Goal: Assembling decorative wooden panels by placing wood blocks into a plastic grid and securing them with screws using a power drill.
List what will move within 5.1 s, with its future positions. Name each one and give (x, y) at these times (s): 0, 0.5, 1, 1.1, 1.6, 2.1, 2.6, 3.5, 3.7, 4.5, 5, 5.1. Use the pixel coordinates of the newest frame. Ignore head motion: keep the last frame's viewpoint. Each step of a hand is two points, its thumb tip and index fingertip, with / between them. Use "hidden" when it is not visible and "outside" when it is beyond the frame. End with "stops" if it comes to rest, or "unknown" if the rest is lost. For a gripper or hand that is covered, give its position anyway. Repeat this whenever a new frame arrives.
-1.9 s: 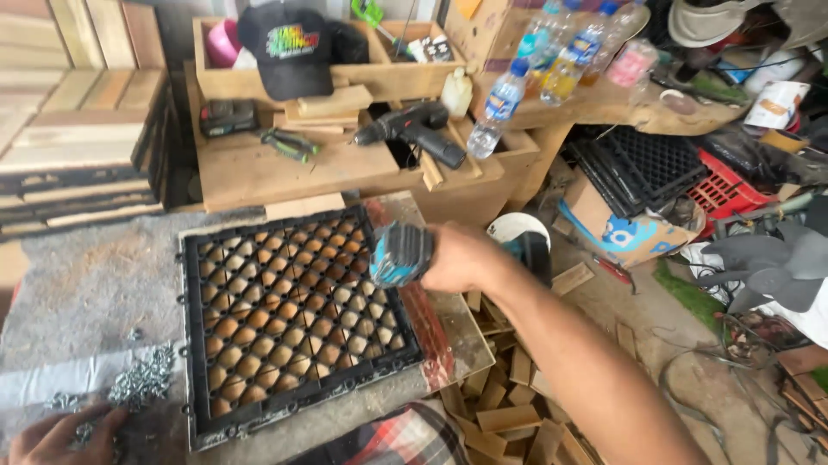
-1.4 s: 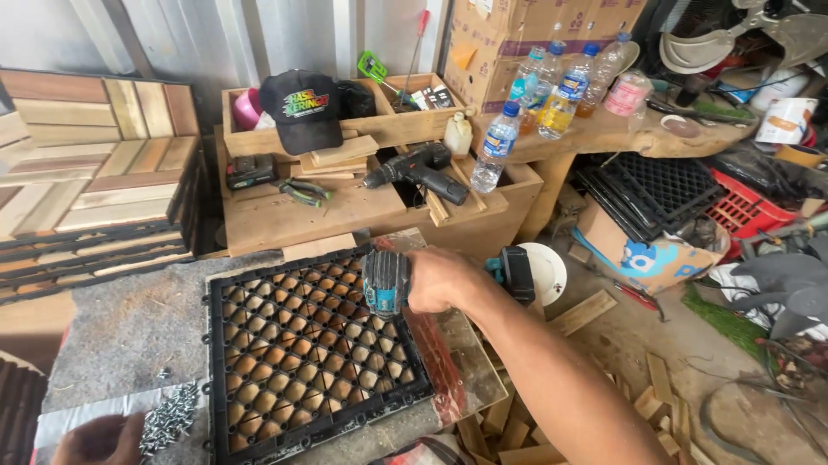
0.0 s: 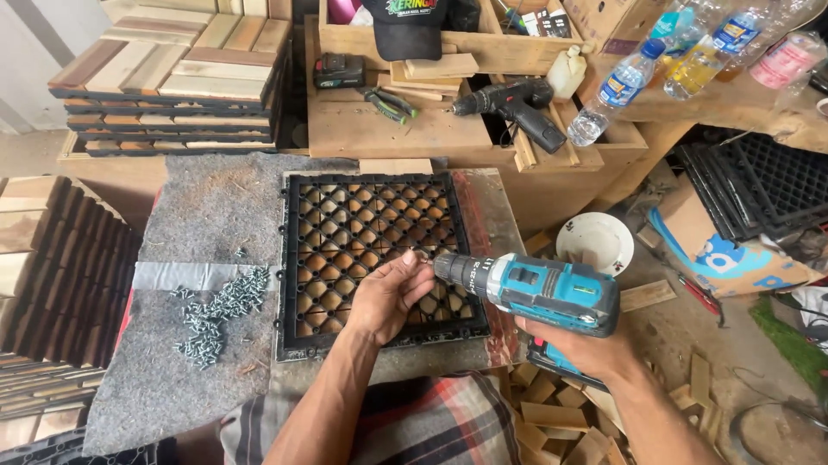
teal cordless drill: (546, 293) (541, 303) (478, 196) (477, 188) (455, 172) (452, 170) (456, 195) (478, 242) (468, 196) (421, 136) (411, 134) (409, 136)
small metal screw: (423, 260) (420, 261) (389, 229) (395, 225) (394, 229) hidden hidden hidden hidden hidden hidden hidden
small metal screw: hidden hidden hidden hidden hidden (360, 234) (370, 216) (372, 229) (370, 211) (375, 202) hidden hidden
left hand: (413, 253)/(420, 257) (407, 254)/(421, 258) (255, 300)/(216, 271) (243, 326)/(206, 288) (212, 305)/(205, 298) (356, 238)/(354, 232) (371, 220)/(367, 211) (360, 218)/(374, 231) (367, 218)/(375, 227) (374, 239)/(350, 216) (235, 267)/(220, 263) (227, 263)/(217, 260)
right hand: (518, 323)/(519, 298) (518, 324)/(517, 271) (473, 238)/(472, 231) (475, 234)/(475, 228) (466, 220)/(457, 206) (463, 214)/(474, 205) (449, 234)/(458, 205) (461, 270)/(451, 225) (457, 238)/(460, 210) (430, 181)/(435, 167) stops

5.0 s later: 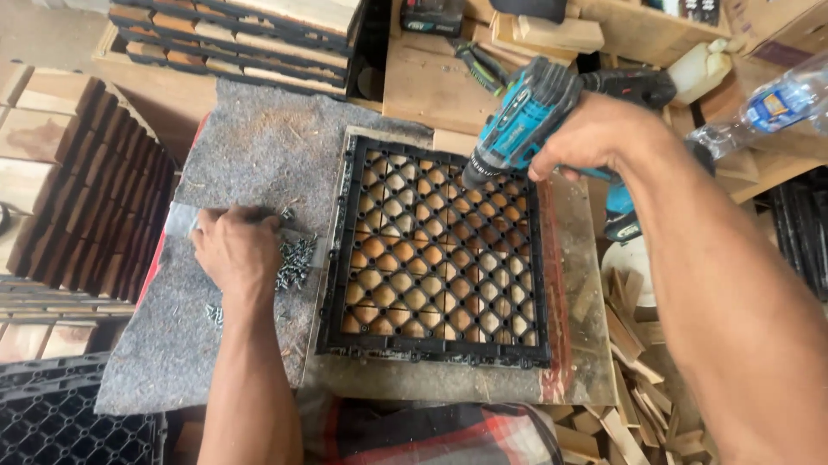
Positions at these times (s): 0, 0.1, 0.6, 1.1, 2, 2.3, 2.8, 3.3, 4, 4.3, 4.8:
teal cordless drill: (525, 120) (523, 122) (540, 189) (594, 225) (574, 268) (547, 195) (525, 180) (488, 139) (469, 187) (554, 214) (545, 251)
small metal screw: hidden hidden hidden (340, 195) (427, 238) (436, 222) (426, 220) hidden hidden hidden hidden
small metal screw: hidden hidden hidden hidden hidden hidden hidden hidden hidden (331, 194) (384, 208)
left hand: (274, 224)/(258, 215) (266, 217)/(255, 212) (295, 213)/(284, 212) (343, 196)/(340, 191) (415, 210)/(427, 244) (426, 250)/(399, 211) (428, 252)/(401, 213) (410, 238)/(395, 210) (299, 214)/(291, 213) (333, 200)/(325, 191) (369, 205)/(380, 199)
right hand: (530, 177)/(548, 171) (529, 179)/(546, 173) (525, 248)/(543, 210) (550, 268)/(559, 253) (555, 311)/(556, 247) (528, 250)/(538, 232) (515, 238)/(526, 229) (505, 201)/(525, 198) (486, 245)/(499, 210) (510, 275)/(518, 241) (489, 290)/(494, 268)

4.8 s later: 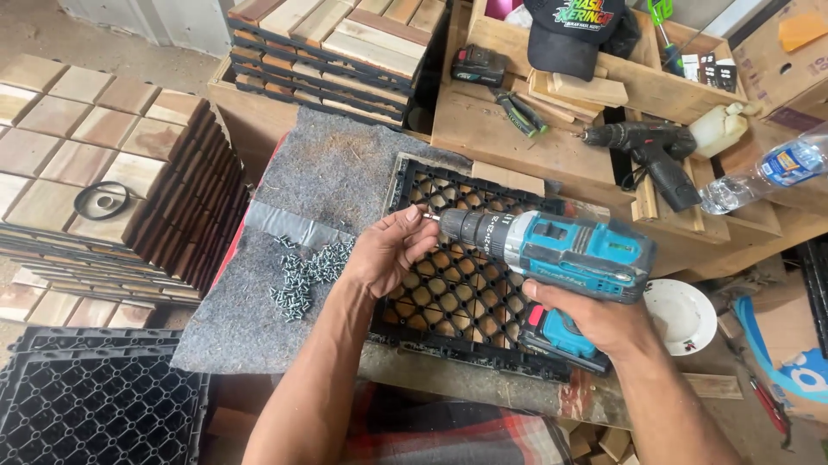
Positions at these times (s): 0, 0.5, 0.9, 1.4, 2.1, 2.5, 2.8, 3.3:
teal cordless drill: (569, 254) (578, 263) (564, 222) (519, 196) (493, 171) (481, 207) (583, 306) (609, 350)
small metal screw: (430, 216) (439, 232) (427, 217) (419, 227) hidden hidden hidden hidden
small metal screw: hidden hidden hidden hidden hidden hidden (309, 231) (460, 270)
left hand: (417, 211)/(426, 209) (431, 235)/(440, 235) (401, 197)/(409, 212) (438, 265)/(401, 205) (336, 267)/(297, 242) (309, 248)/(302, 246) (306, 236)/(310, 226) (441, 257)/(446, 245)
right hand: (519, 285)/(524, 267) (554, 299)/(548, 247) (525, 261)/(532, 260) (503, 245)/(511, 243) (496, 222)/(508, 221) (476, 261)/(495, 228) (542, 339)/(559, 313) (557, 369)/(571, 364)

